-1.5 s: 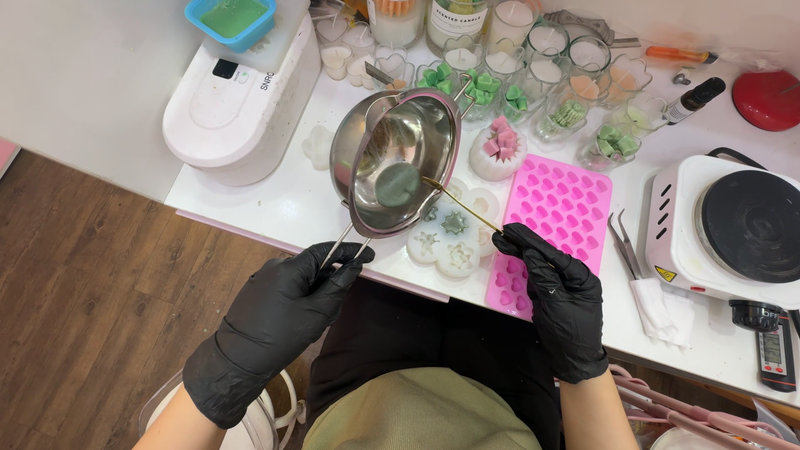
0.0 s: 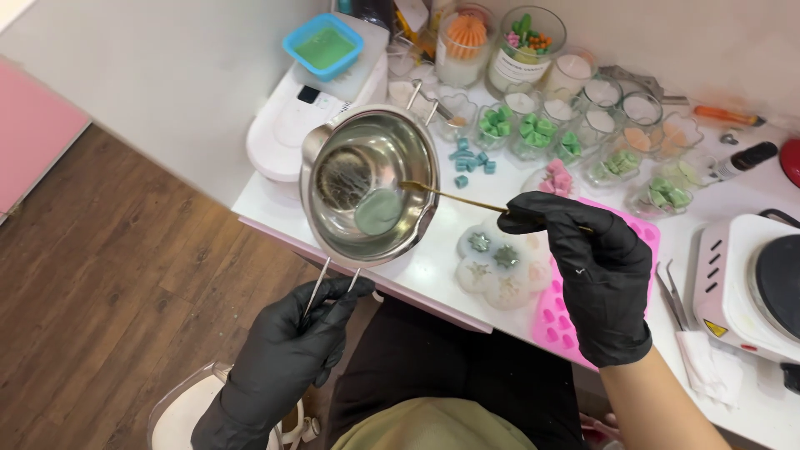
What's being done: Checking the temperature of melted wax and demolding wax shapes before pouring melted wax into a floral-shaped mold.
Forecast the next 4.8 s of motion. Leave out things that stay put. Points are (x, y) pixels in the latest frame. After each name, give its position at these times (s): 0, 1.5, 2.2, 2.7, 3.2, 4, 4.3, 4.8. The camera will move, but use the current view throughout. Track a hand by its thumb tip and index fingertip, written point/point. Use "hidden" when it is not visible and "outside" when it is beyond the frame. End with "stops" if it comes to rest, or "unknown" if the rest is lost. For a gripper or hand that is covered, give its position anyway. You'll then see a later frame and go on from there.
steel melting pot with wire handle: (370, 185) (317, 204) (298, 204) (339, 203) (374, 206) (387, 208) (387, 207) (387, 201)
long gold spoon: (472, 202) (455, 133) (496, 143) (528, 245) (678, 315) (649, 311) (642, 306) (636, 301)
left hand: (347, 307)/(366, 288) (312, 321)/(322, 297) (301, 323)/(315, 300) (328, 313)/(337, 296) (342, 313)/(347, 290) (353, 309)/(357, 286) (350, 312)/(354, 285) (345, 312)/(352, 282)
right hand: (561, 218)/(541, 199) (525, 69)/(502, 91) (389, 201)/(397, 191) (468, 263)/(452, 227) outside/(752, 274) (717, 284)/(664, 285) (718, 283)/(664, 278) (716, 279)/(662, 277)

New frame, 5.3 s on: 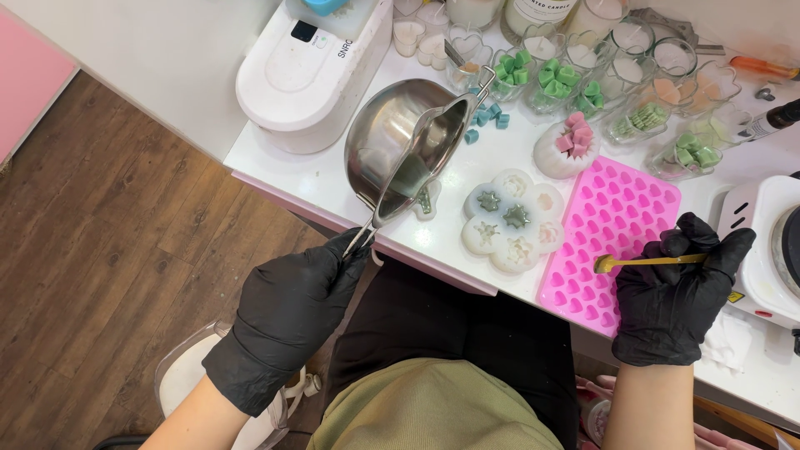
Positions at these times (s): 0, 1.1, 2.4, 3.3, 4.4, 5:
steel melting pot with wire handle: (408, 146) (414, 147) (420, 147) (423, 145) (448, 161) (423, 150)
long gold spoon: (652, 261) (652, 261) (653, 261) (652, 260) (531, 170) (524, 168)
right hand: (748, 243)/(687, 238) (745, 243)/(688, 240) (746, 242)/(691, 240) (743, 240)/(687, 239) (583, 185)/(571, 169) (557, 172)/(543, 157)

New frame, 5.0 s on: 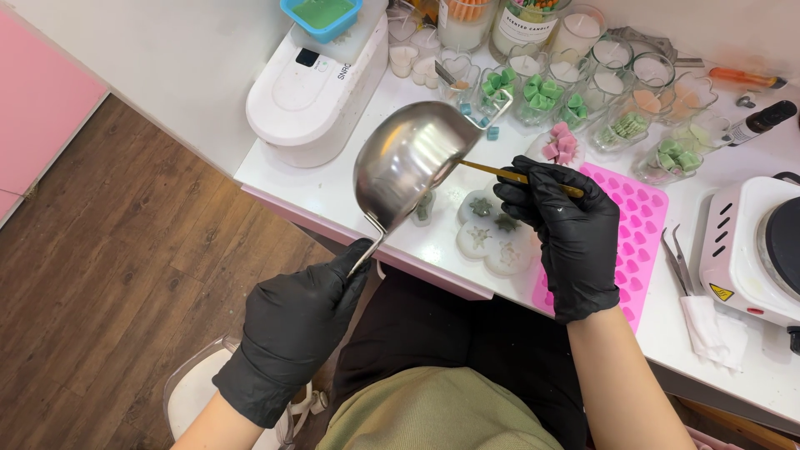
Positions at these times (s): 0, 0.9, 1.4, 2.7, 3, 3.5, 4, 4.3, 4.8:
steel melting pot with wire handle: (412, 162) (458, 166) (530, 179) (549, 188) stops
long gold spoon: (510, 175) (595, 191) (609, 213) (589, 228) (575, 241) (588, 228) (587, 218) (567, 232) (576, 235)
left hand: (359, 279)/(367, 240) (419, 273)/(429, 258) (445, 273)/(449, 246) (442, 275)/(455, 242) (441, 274)/(456, 241) (440, 276)/(455, 243) stops
right hand: (540, 178)/(528, 164) (657, 208)/(646, 193) (645, 231)/(639, 214) (611, 253)/(606, 229) (602, 263)/(592, 240) (616, 256)/(608, 233) (612, 243)/(603, 218) (595, 256)/(584, 233) (604, 263)/(592, 239)

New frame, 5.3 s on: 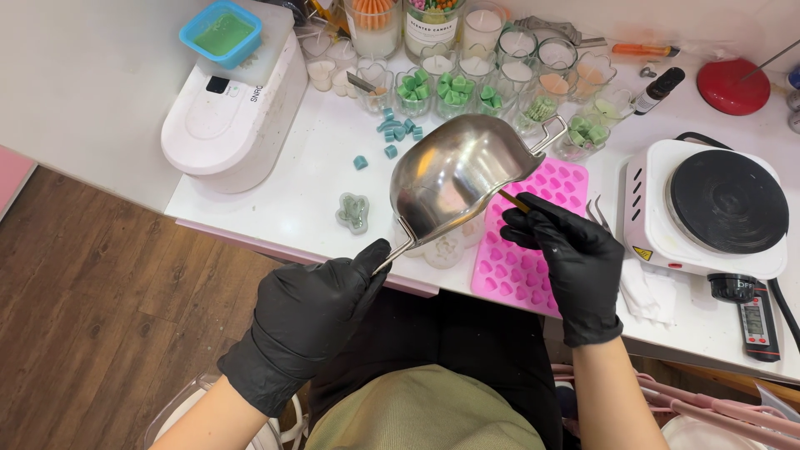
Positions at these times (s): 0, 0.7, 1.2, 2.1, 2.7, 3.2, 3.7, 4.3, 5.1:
steel melting pot with wire handle: (462, 175) (455, 172) (456, 172) (452, 171) (453, 170) (458, 171) (453, 171) (446, 172) (427, 175)
long gold spoon: (515, 201) (499, 211) (500, 206) (507, 218) (518, 212) (504, 217) (508, 216) (523, 214) (550, 181)
left hand: (375, 277)/(380, 247) (376, 274)/(377, 247) (376, 275)/(378, 246) (377, 274)/(376, 248) (377, 273)/(379, 248) (378, 275)/(380, 249) (381, 275)/(380, 249) (377, 277)/(376, 251) (374, 281)/(393, 293)
right hand: (534, 227)/(530, 199) (530, 226)/(514, 213) (533, 221)/(519, 207) (546, 233)/(532, 218) (552, 234)/(539, 218) (531, 233)/(519, 218) (533, 248)/(531, 218) (557, 245)/(552, 219) (628, 187)/(601, 172)

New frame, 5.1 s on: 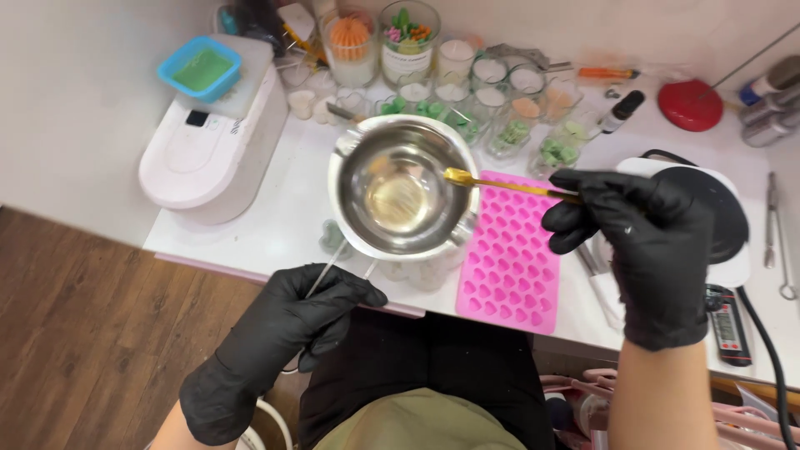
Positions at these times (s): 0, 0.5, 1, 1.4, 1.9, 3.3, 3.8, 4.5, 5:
steel melting pot with wire handle: (404, 188) (667, 208) (740, 213) (753, 216) (761, 208) (761, 208) (761, 208) (737, 208) (745, 208)
long gold spoon: (525, 189) (711, 236) (711, 236) (711, 236) (711, 236) (743, 161) hidden hidden hidden
white paper tissue: (609, 300) (609, 300) (643, 317) (732, 335) outside outside outside (796, 168) outside
left hand: (356, 293)/(375, 304) (573, 276)/(583, 302) (659, 271)/(662, 297) (638, 230)/(660, 276) (681, 207)/(699, 142) outside (648, 161)/(661, 134) (650, 274)/(621, 236) (650, 272)/(631, 226)
right hand: (590, 194)/(565, 180) outside (616, 336)/(638, 331) (667, 365)/(691, 351) outside outside outside (725, 161)/(695, 153) (717, 236)/(689, 224)

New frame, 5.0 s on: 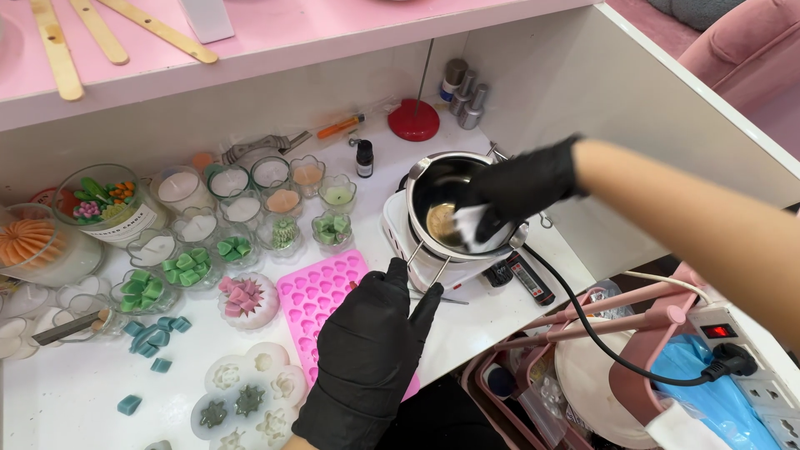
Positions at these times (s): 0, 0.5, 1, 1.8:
steel melting pot with wire handle: (458, 207) (475, 214) (478, 222) (481, 208)
white paper tissue: (476, 226) (467, 232) (502, 244) (533, 337)
left hand: (431, 294)/(399, 264) (433, 306)/(408, 273) (436, 298)/(405, 272) (424, 293)/(378, 232)
right hand: (463, 226)/(446, 223) (454, 210)/(453, 224) (489, 227)/(488, 235) (541, 329)/(530, 312)

